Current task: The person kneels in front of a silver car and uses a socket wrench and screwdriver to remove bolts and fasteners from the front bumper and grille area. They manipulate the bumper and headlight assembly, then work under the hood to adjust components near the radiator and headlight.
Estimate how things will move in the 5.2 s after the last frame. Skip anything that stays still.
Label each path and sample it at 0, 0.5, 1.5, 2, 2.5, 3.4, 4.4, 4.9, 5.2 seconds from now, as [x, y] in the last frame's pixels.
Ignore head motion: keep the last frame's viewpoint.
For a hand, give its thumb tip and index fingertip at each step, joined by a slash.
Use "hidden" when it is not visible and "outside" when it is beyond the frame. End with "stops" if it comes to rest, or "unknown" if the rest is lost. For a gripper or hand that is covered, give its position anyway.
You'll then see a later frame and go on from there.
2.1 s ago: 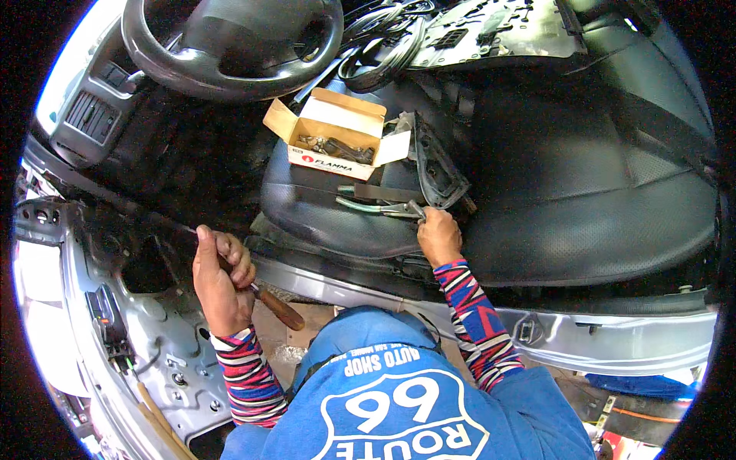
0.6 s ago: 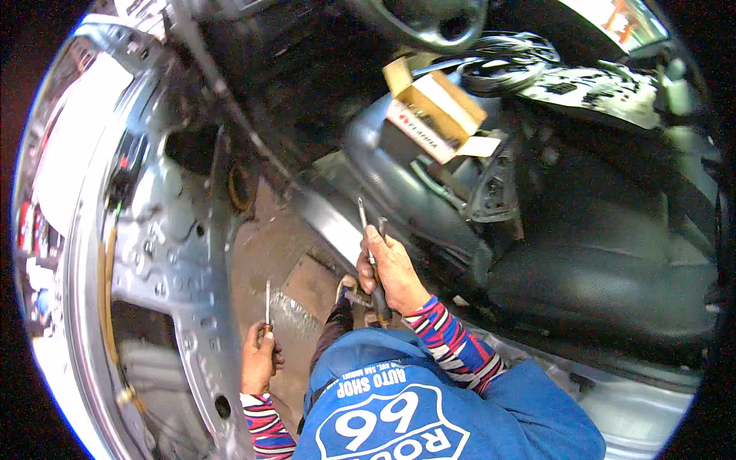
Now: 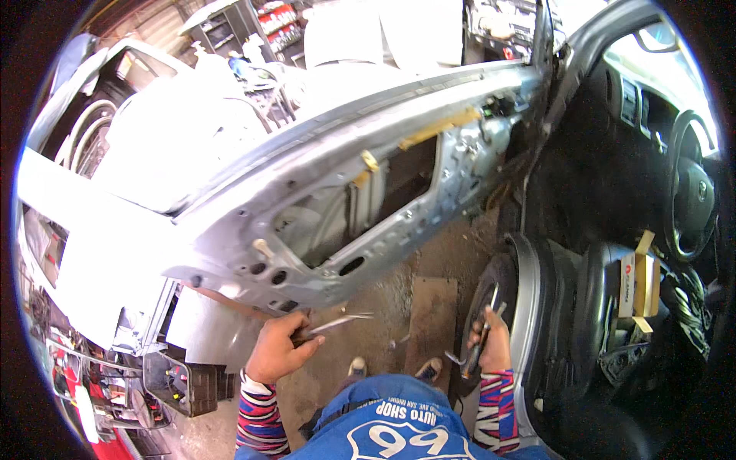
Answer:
wooden-handled clip pry tool: [319, 329] [187, 272] [298, 300] [269, 296] [313, 166] [413, 110] [507, 97] [524, 88] [535, 99]
dark-handled screwdriver: [481, 343] [392, 376] [363, 361] [395, 296] [389, 271] [482, 137] [484, 118] [529, 118] [513, 121]
L-shaped metal socket wrench: [473, 343] [403, 379] hidden hidden hidden hidden hidden hidden hidden
silver van door with stripped inner panel: [345, 195] [289, 221] [575, 278] [575, 278] [575, 278] [575, 278] hidden hidden hidden
left hand: [313, 340]/[303, 332] [194, 260]/[209, 254] [303, 310]/[296, 313] [271, 308]/[269, 308] [314, 172]/[311, 177] [412, 113]/[408, 117] [503, 101]/[499, 98] [518, 90]/[515, 90] [531, 98]/[529, 99]
right hand: [489, 307]/[483, 316] [388, 377]/[389, 381] [353, 359]/[363, 369] [385, 293]/[395, 308] [381, 267]/[376, 283] [476, 133]/[473, 143] [484, 115]/[477, 114] [529, 112]/[525, 120] [516, 115]/[509, 120]

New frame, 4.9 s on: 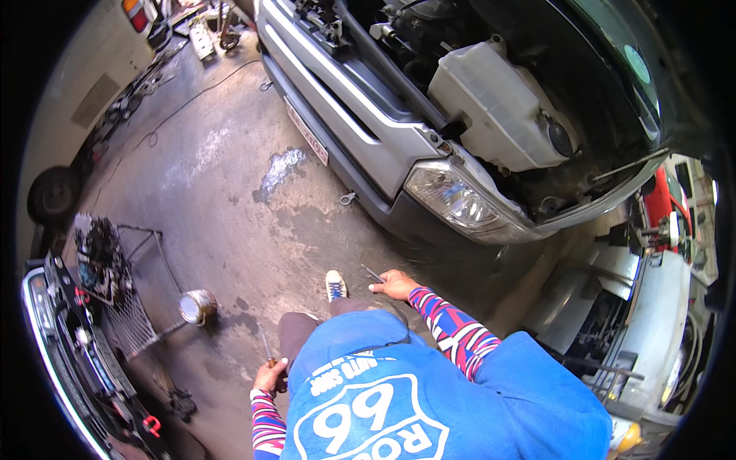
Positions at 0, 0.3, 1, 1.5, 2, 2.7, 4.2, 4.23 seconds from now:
wooden-handled clip pry tool: [269, 355] [261, 316] [238, 285] [277, 204] [282, 213] [310, 223] [306, 235] [306, 235]
dark-handled screwdriver: [378, 278] [390, 303] [330, 301] [295, 236] [285, 223] [315, 222] [310, 239] [310, 239]
L-shaped metal socket wrench: hidden hidden hidden [302, 225] [281, 222] [312, 221] [299, 220] [299, 218]
left hand: [286, 361]/[284, 366] [264, 327]/[263, 331] [245, 294]/[235, 294] [271, 241]/[277, 233] [286, 229]/[282, 230] [315, 233]/[310, 228] [301, 221]/[301, 225] [301, 220]/[301, 223]
right hand: [370, 288]/[378, 285] [378, 308]/[384, 311] [318, 297]/[325, 305] [316, 216]/[303, 221] [471, 173]/[497, 171] [533, 147]/[554, 137] [508, 112]/[537, 109] [508, 111]/[538, 109]

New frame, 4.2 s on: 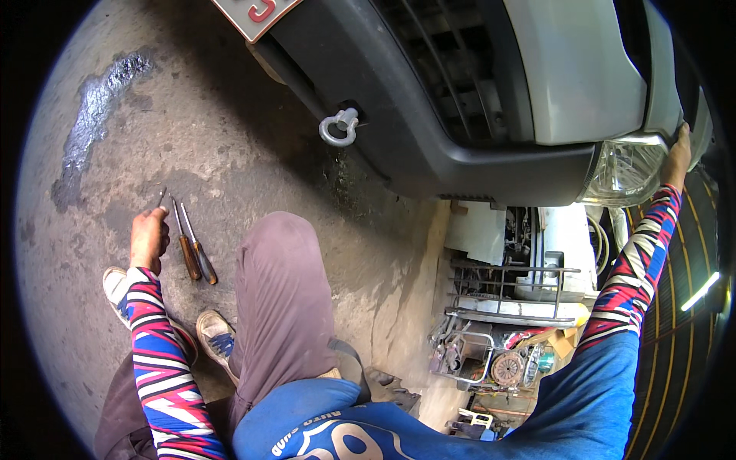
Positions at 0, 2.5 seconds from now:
L-shaped metal socket wrench: [158, 207] [90, 116]
left hand: [163, 210]/[164, 218] [94, 119]/[71, 146]
right hand: [686, 124]/[677, 118] [668, 95]/[669, 115]

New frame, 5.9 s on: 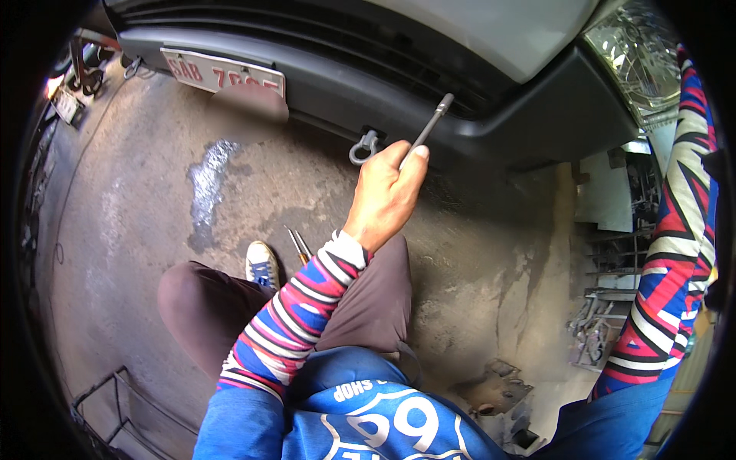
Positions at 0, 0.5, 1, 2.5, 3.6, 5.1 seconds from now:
L-shaped metal socket wrench: [422, 136] [452, 127] [467, 118] [468, 141] [468, 135] [444, 136]
left hand: [423, 150]/[404, 178] [457, 137]/[433, 152] [472, 138]/[442, 147] [472, 153]/[480, 172] [477, 156]/[464, 158] [414, 135]/[423, 149]

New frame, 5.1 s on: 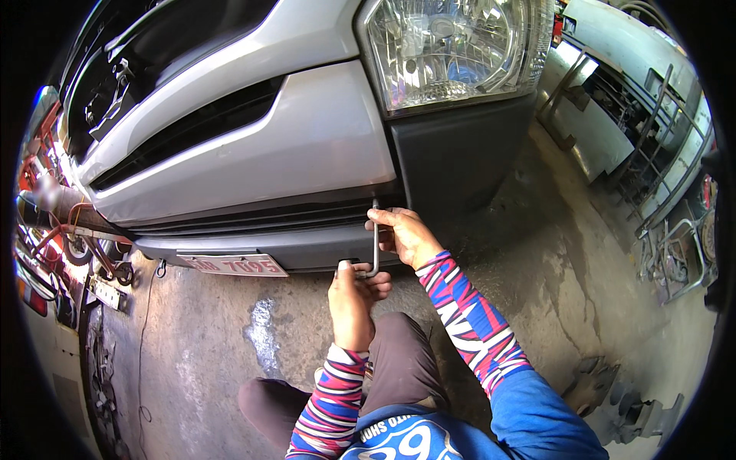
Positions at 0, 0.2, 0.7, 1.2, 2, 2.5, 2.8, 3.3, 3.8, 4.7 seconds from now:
L-shaped metal socket wrench: [376, 247] [384, 248] [388, 245] [378, 243] [380, 241] [379, 248] [378, 245] [379, 243] [379, 243] [367, 233]
left hand: [350, 265]/[366, 266] [367, 271]/[395, 275] [383, 257]/[401, 259] [389, 276]/[371, 265] [388, 248]/[373, 260] [390, 247]/[369, 256] [389, 240]/[375, 249] [389, 251]/[375, 253] [391, 251]/[373, 251] [374, 229]/[384, 245]
right hand: [372, 211]/[372, 219] [381, 211]/[371, 219] [379, 205]/[379, 215] [374, 210]/[373, 223] [369, 208]/[378, 219] [372, 210]/[368, 221] [373, 205]/[366, 220] [370, 209]/[370, 221] [370, 209]/[375, 216] [377, 203]/[388, 197]

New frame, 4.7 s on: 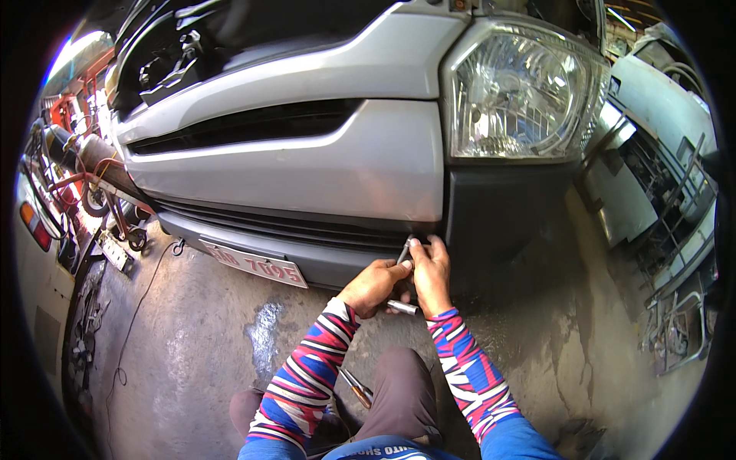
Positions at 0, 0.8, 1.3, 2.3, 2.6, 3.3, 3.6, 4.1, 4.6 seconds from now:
L-shaped metal socket wrench: [399, 264] [396, 283] [320, 337] [214, 288] [217, 234] [224, 230] [224, 232] [225, 236] [225, 242]
small grille bolt: [413, 238] [418, 250] [377, 277] hidden hidden hidden hidden hidden hidden
left hand: [408, 262]/[413, 279] [399, 291]/[402, 311] [319, 346]/[325, 358] [203, 290]/[204, 290] [224, 253]/[208, 240] [225, 235]/[223, 236] [227, 232]/[227, 239] [228, 235]/[225, 240] [235, 249]/[231, 264]
right hand: [414, 239]/[424, 234] [424, 244]/[418, 248] [385, 270]/[379, 269] [227, 274]/[230, 286] [228, 221]/[234, 234] [224, 210]/[228, 225] [222, 209]/[228, 225] [227, 216]/[228, 225] [226, 212]/[220, 225]

